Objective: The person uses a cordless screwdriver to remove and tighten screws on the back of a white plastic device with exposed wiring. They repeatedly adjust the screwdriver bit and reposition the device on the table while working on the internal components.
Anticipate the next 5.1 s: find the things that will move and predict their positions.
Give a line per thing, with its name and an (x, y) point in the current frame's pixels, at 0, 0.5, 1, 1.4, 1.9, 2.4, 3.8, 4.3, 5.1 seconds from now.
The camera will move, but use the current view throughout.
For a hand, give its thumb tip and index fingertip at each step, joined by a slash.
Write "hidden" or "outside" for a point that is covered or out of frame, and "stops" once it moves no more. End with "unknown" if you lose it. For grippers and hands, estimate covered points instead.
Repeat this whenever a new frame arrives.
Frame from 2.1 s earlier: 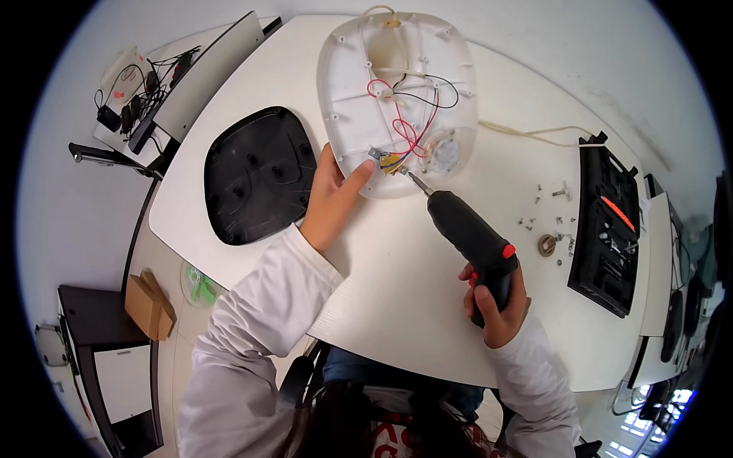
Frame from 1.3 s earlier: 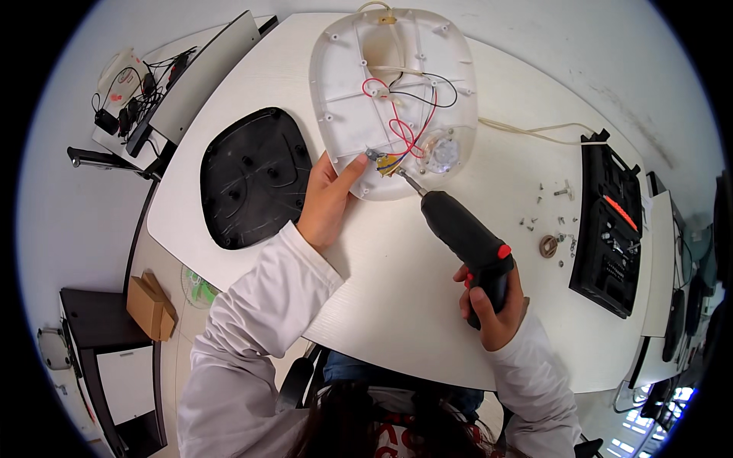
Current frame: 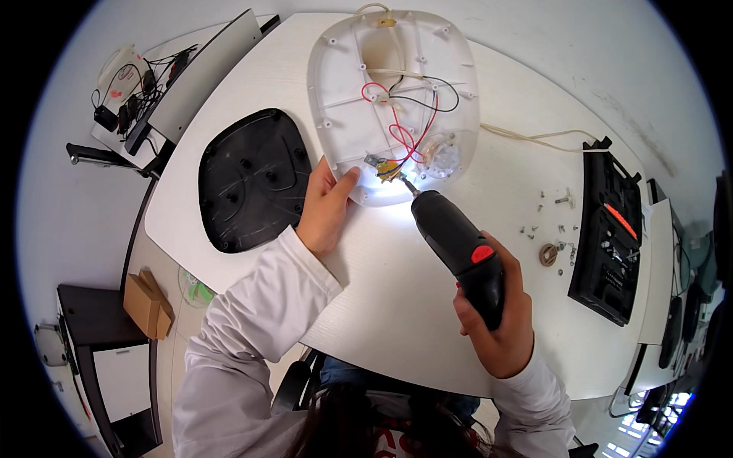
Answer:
black and red cordless screwdriver: (457, 242) (457, 244) (460, 245) (463, 246) (465, 248) (474, 248) (599, 285) (599, 281) (592, 279)
small silver screw: (402, 176) (402, 176) (403, 177) (403, 177) (404, 177) hidden hidden hidden (531, 230)
right hand: (459, 301)/(486, 238) (457, 305)/(486, 240) (460, 306)/(489, 241) (462, 307)/(490, 243) (465, 309)/(492, 245) (481, 306)/(500, 250) (610, 327)/(589, 300) (606, 321)/(588, 294) (599, 316)/(587, 291)

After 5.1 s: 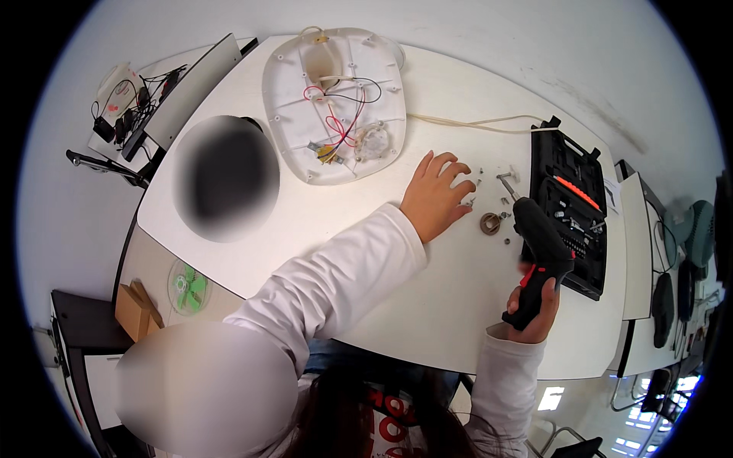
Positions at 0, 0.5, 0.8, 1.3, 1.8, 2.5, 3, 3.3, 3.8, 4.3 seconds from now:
black and red cordless screwdriver: (543, 244) (550, 246) (452, 252) (417, 214) (411, 214) (399, 206) (409, 204) stops
left hand: (465, 208)/(470, 188) (438, 233)/(448, 220) (375, 216)/(378, 207) (354, 210)/(360, 178) stops
right hand: (555, 278)/(542, 258) (551, 294)/(546, 259) (460, 301)/(475, 251) (424, 260)/(440, 218) (418, 262)/(438, 215) (401, 258)/(429, 205) (411, 252)/(434, 206) stops

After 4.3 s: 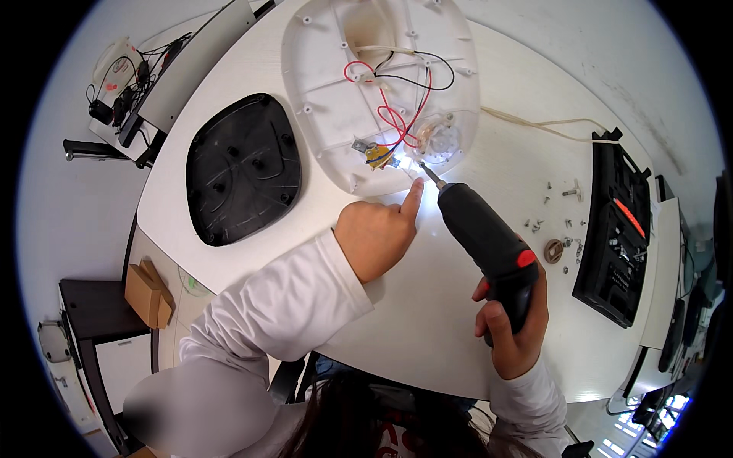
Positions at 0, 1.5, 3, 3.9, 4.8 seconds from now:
black and red cordless screwdriver: (487, 236) (492, 253) (585, 293) (600, 293) (603, 292)
left hand: (398, 220)/(418, 182) (404, 169)/(427, 172) (389, 187)/(396, 175) (375, 185)/(379, 167) (388, 183)/(390, 175)
right hand: (487, 301)/(514, 241) (494, 319)/(519, 256) (577, 341)/(581, 303) (595, 333)/(596, 302) (597, 333)/(600, 302)

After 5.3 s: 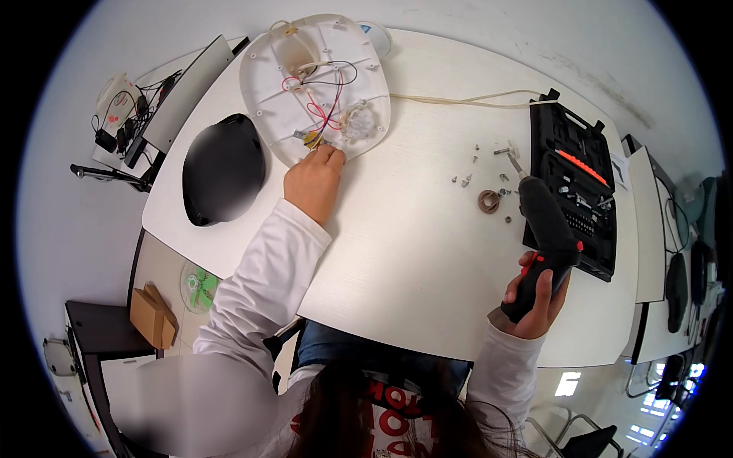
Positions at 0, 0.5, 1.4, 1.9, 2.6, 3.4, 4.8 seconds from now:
black and red cordless screwdriver: (550, 228) (552, 229) (524, 248) (456, 208) (465, 270) (434, 212) (413, 144)
white plastic fan base with exposed wiring: (315, 89) (315, 89) (315, 89) (309, 103) (305, 106) (314, 111) (317, 101)
left hand: (335, 169)/(338, 162) (467, 189)/(470, 184) (279, 136)/(235, 109) (261, 133)/(263, 125) (246, 129)/(247, 125) (255, 133)/(262, 126) (268, 129)/(272, 122)

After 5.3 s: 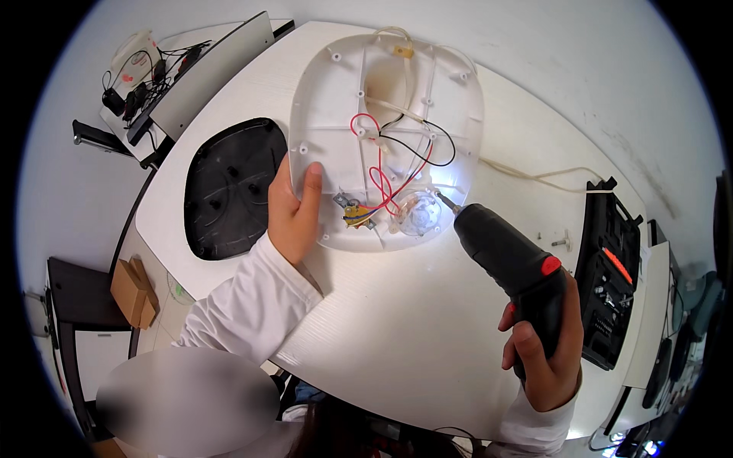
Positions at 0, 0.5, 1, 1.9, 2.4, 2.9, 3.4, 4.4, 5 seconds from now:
black and red cordless screwdriver: (511, 259) (514, 259) (515, 261) (521, 257) (524, 253) (540, 251) (607, 248) (707, 290) (710, 293)
wide-head silver screw: (435, 191) (436, 190) (436, 192) (437, 191) hidden hidden hidden hidden (502, 250)
left hand: (317, 164)/(318, 150) (316, 163)/(317, 149) (318, 165)/(318, 147) (320, 175)/(312, 148) (429, 209)/(436, 198) (426, 198)/(430, 186) (431, 215)/(425, 216) (444, 234)/(448, 230) (515, 264)/(514, 259)
right hand: (519, 318)/(538, 258) (518, 321)/(540, 259) (519, 325)/(542, 259) (539, 315)/(547, 259) (539, 313)/(545, 259) (561, 309)/(564, 247) (629, 314)/(619, 259) unknown

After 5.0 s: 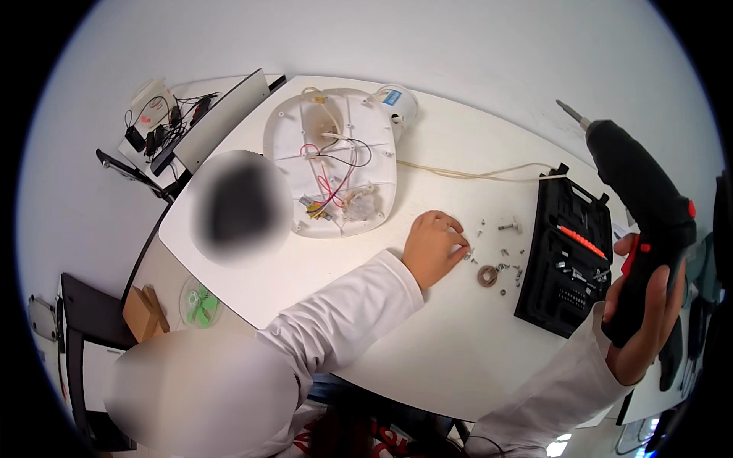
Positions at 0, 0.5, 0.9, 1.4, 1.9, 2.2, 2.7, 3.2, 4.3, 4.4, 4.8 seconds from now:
black and red cordless screwdriver: (645, 195) (595, 184) (415, 238) (369, 257) (377, 253) (376, 252) (377, 252) (379, 254) (366, 249) (368, 249) (373, 250)
left hand: (464, 249)/(463, 246) (438, 267)/(451, 244) (273, 202)/(251, 177) (308, 207)/(304, 189) (320, 210)/(308, 185) (321, 209)/(308, 185) (322, 209)/(307, 190) (322, 210)/(309, 185) stops
right hand: (669, 259)/(652, 224) (624, 255)/(616, 209) (419, 300)/(459, 234) (377, 309)/(396, 246) (380, 306)/(410, 247) (377, 305)/(414, 242) (380, 302)/(412, 245) (383, 310)/(416, 243) (366, 298)/(406, 241) (368, 297)/(406, 243) (374, 303)/(406, 248)

